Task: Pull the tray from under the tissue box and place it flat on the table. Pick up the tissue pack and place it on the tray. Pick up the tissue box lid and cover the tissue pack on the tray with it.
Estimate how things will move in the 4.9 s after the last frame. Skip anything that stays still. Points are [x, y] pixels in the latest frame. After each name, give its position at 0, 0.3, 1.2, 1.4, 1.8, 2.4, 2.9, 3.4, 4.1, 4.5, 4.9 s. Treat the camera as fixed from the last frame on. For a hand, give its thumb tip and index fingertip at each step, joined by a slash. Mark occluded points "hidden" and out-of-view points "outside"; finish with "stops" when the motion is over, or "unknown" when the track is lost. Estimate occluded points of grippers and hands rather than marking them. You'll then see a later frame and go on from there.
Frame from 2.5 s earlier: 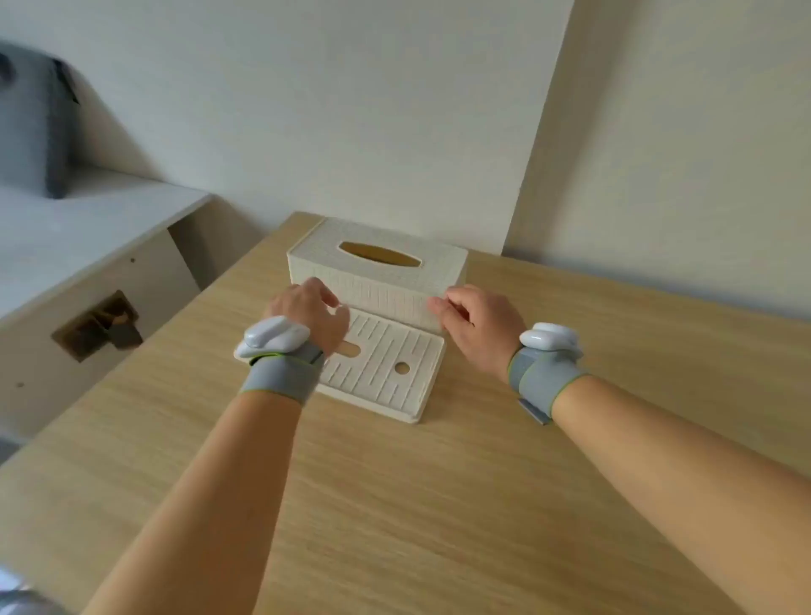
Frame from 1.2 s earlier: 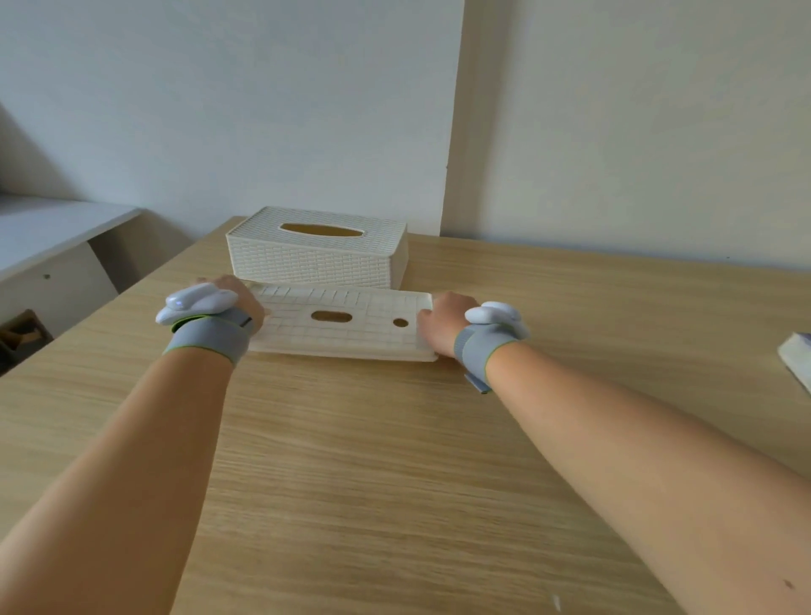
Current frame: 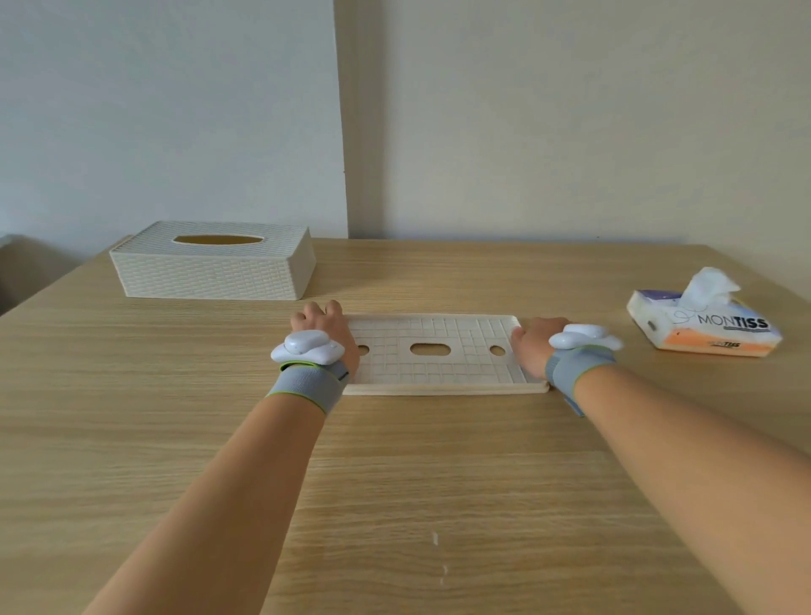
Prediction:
white slotted plastic tray: [431, 354] [429, 356] [414, 367] stops
Montiss tissue pack: [703, 323] [703, 323] [703, 323] [703, 323] [689, 321] [439, 302] [435, 342] [440, 358] stops
white woven tissue box lid: [215, 260] [215, 260] [215, 260] [215, 260] [215, 260] [215, 260] [215, 260] [215, 260] [215, 260] [215, 258] [240, 261]
white tissue sheet: [708, 288] [708, 288] [708, 288] [708, 288] [697, 285] [448, 261] [436, 302] stops
left hand: [345, 340]/[329, 312] [342, 341]/[332, 312] [651, 299]/[628, 305] [654, 314]/[639, 315] [648, 304]/[658, 306] [394, 278]/[405, 284] [379, 324]/[387, 327] [374, 310]/[370, 317] [227, 267]/[219, 243] [235, 276]/[235, 240] [262, 287]/[260, 241]
right hand: [520, 322]/[538, 345] [526, 324]/[532, 344] [786, 260]/[782, 281] [790, 275]/[790, 294] [762, 263]/[751, 288] [490, 229]/[483, 291] [468, 270]/[481, 322] [455, 261]/[486, 284] [245, 265]/[262, 235] [274, 283]/[259, 250] [275, 222]/[309, 214]

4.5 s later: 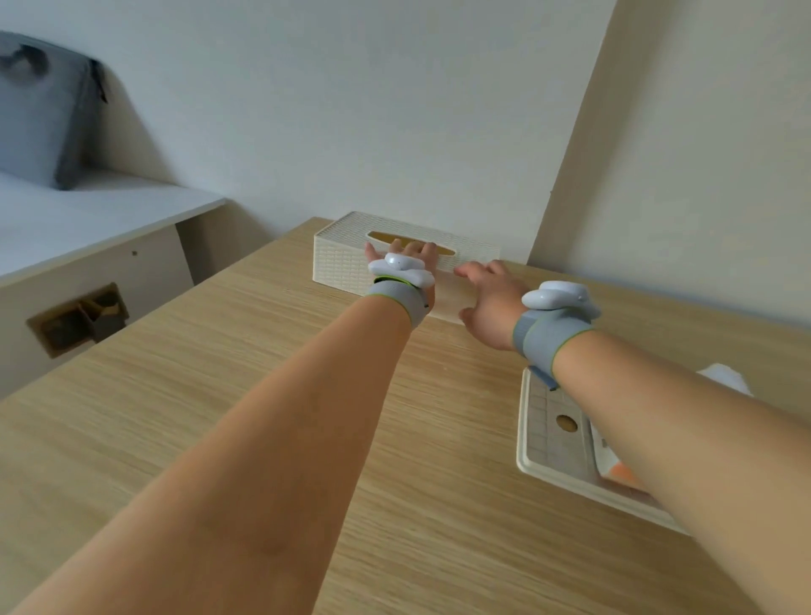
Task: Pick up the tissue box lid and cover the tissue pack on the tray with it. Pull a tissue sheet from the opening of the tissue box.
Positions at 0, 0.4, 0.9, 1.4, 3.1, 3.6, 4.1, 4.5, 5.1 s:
white woven tissue box lid: [405, 264] [436, 274] [617, 277] [727, 397] hidden [660, 416] [678, 430] [669, 431] [661, 433]
left hand: [423, 288]/[428, 248] [459, 311]/[461, 257] [672, 323]/[682, 224] [625, 329]/[604, 361] unknown
right hand: [467, 307]/[455, 266] [497, 243]/[524, 238] [762, 229]/[738, 278] outside unknown

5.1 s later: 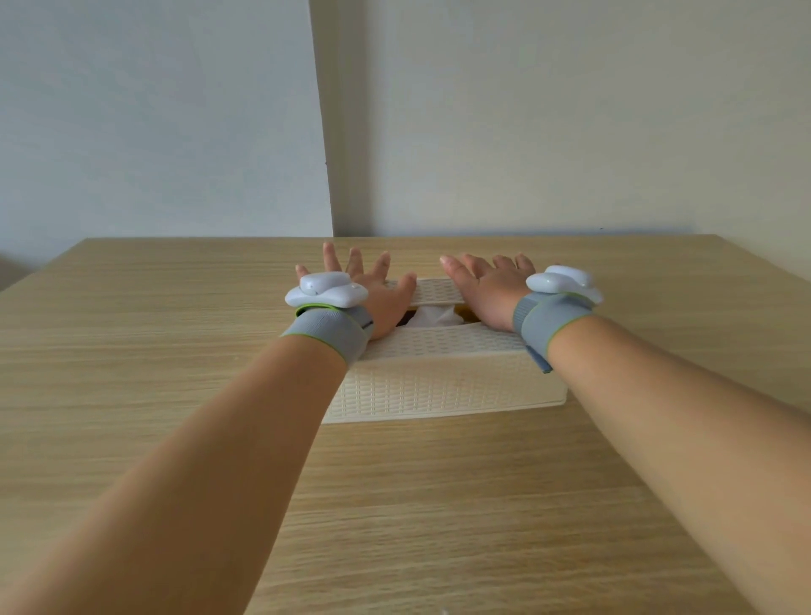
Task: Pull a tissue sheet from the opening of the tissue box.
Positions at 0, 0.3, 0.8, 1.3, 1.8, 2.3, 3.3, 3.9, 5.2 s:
white woven tissue box lid: [437, 350] [437, 355] [437, 349] [435, 342] [435, 350] [438, 351] [438, 351] [432, 344] [460, 262]
white tissue sheet: [435, 316] [435, 316] [435, 316] [435, 316] [448, 314] [441, 300] [435, 299] [437, 295] [466, 205]
left hand: [409, 280]/[386, 254] [406, 280]/[382, 281] [400, 278]/[385, 281] [395, 264]/[372, 279] [449, 308]/[401, 318] [428, 270]/[421, 285] [410, 301]/[422, 298] [354, 276]/[325, 253] [372, 206]/[335, 224]
right hand: [442, 257]/[455, 255] [448, 272]/[464, 264] [457, 276]/[459, 274] [453, 265]/[453, 264] [455, 259]/[460, 273] [424, 266]/[439, 287] [452, 310]/[461, 313] [487, 270]/[498, 259] [552, 210]/[544, 233]

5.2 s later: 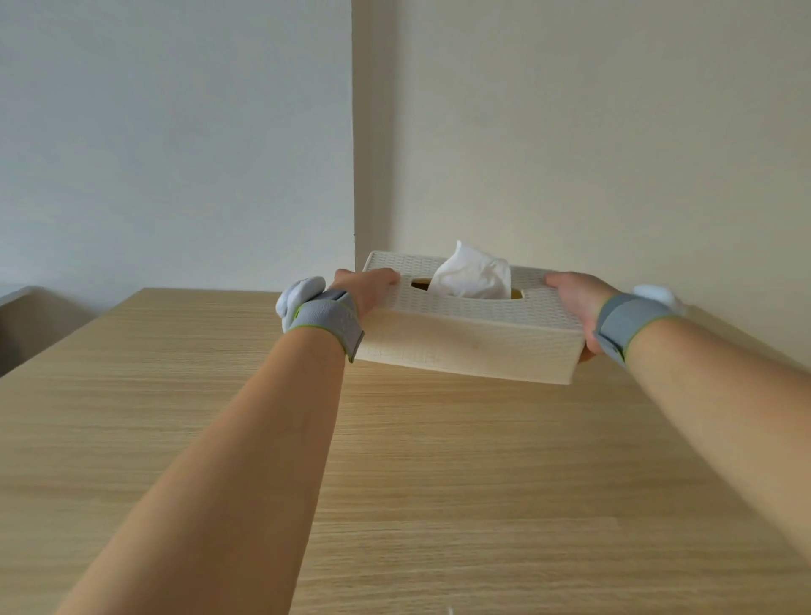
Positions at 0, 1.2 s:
white woven tissue box lid: [466, 320] [239, 323]
white tissue sheet: [471, 274] [242, 288]
left hand: [398, 274]/[364, 285] [177, 292]/[170, 312]
right hand: [540, 281]/[535, 299] [320, 294]/[311, 297]

